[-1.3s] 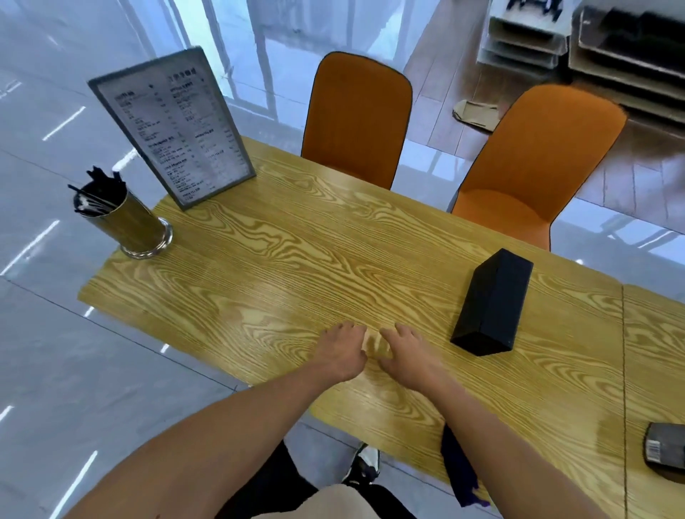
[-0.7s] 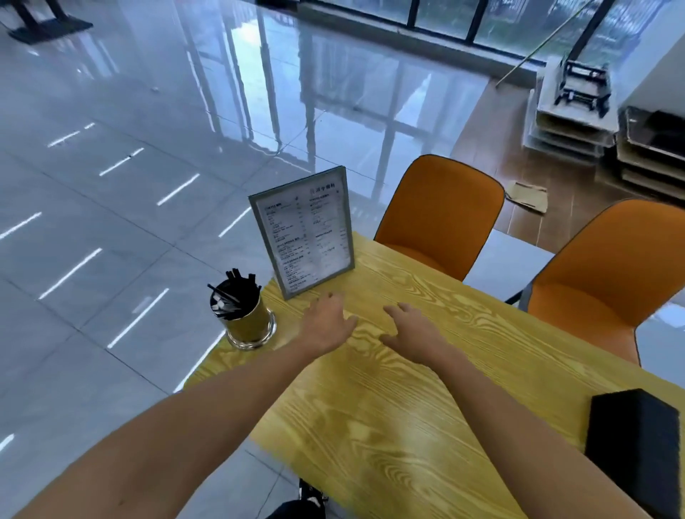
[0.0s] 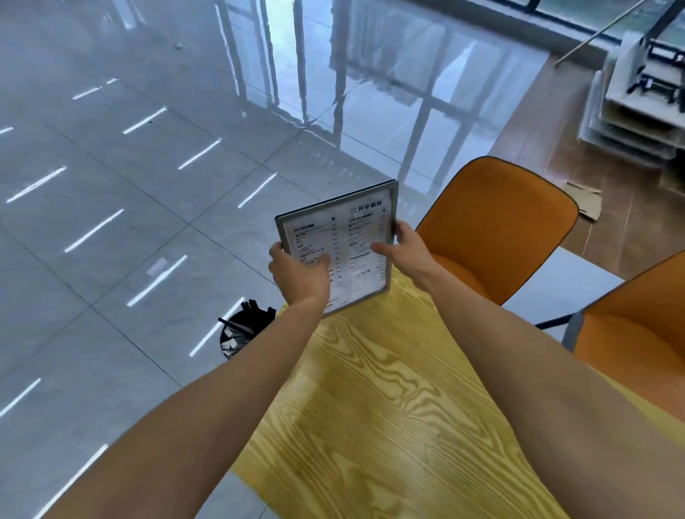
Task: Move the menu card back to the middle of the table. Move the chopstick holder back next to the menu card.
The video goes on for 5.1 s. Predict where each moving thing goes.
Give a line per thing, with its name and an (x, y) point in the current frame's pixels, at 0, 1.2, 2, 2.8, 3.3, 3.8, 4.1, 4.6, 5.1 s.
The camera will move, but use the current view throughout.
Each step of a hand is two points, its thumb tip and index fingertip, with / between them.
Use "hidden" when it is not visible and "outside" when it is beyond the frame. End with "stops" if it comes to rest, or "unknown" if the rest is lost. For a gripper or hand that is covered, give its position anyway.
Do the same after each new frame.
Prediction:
framed menu card: (342, 251) (606, 445) (656, 482) (635, 474) stops
metal chopstick holder: (246, 332) (246, 332) (246, 332) (246, 332) (246, 332) (266, 342) (323, 336) (449, 385) (489, 408)
left hand: (329, 255)/(288, 244) (587, 425)/(566, 399) (642, 463)/(616, 434) (484, 373)/(455, 318) (276, 326)/(213, 263) (265, 376)/(238, 335) (327, 370)/(303, 322) (450, 414)/(443, 363) (492, 432)/(489, 380)
right hand: (375, 245)/(388, 222) (677, 478)/outside outside (474, 413)/(493, 373) (295, 384)/(324, 314) (258, 374)/(272, 326) (322, 361)/(340, 319) (460, 411)/(489, 376) (501, 432)/(528, 414)

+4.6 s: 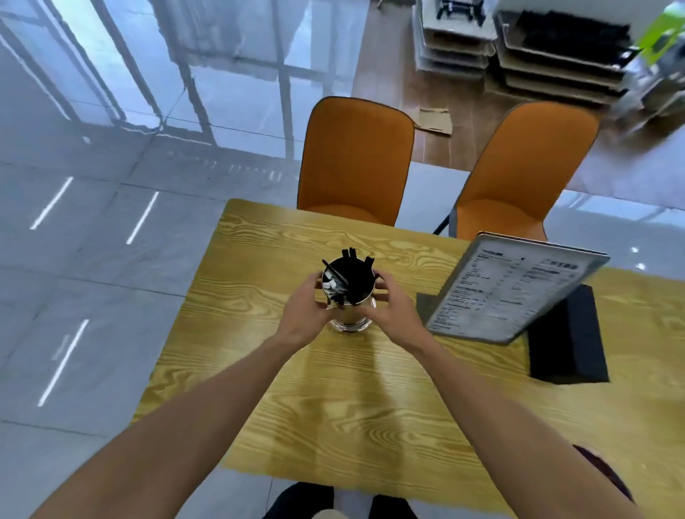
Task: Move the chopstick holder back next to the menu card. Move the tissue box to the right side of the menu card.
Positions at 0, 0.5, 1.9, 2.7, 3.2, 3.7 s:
metal chopstick holder: (349, 293) (386, 296) (403, 297) stops
black tissue box: (569, 337) (569, 337) (569, 337) (548, 328) (558, 338) (551, 343)
left hand: (349, 311)/(332, 275) (386, 309)/(373, 273) (493, 357)/(465, 333) (578, 364)/(559, 350) (566, 347)/(539, 333) (542, 352)/(530, 344)
right hand: (351, 302)/(365, 267) (389, 304)/(408, 284) (534, 328)/(533, 336) (585, 343)/(583, 338) (598, 371)/(587, 350) (614, 355)/(621, 357)

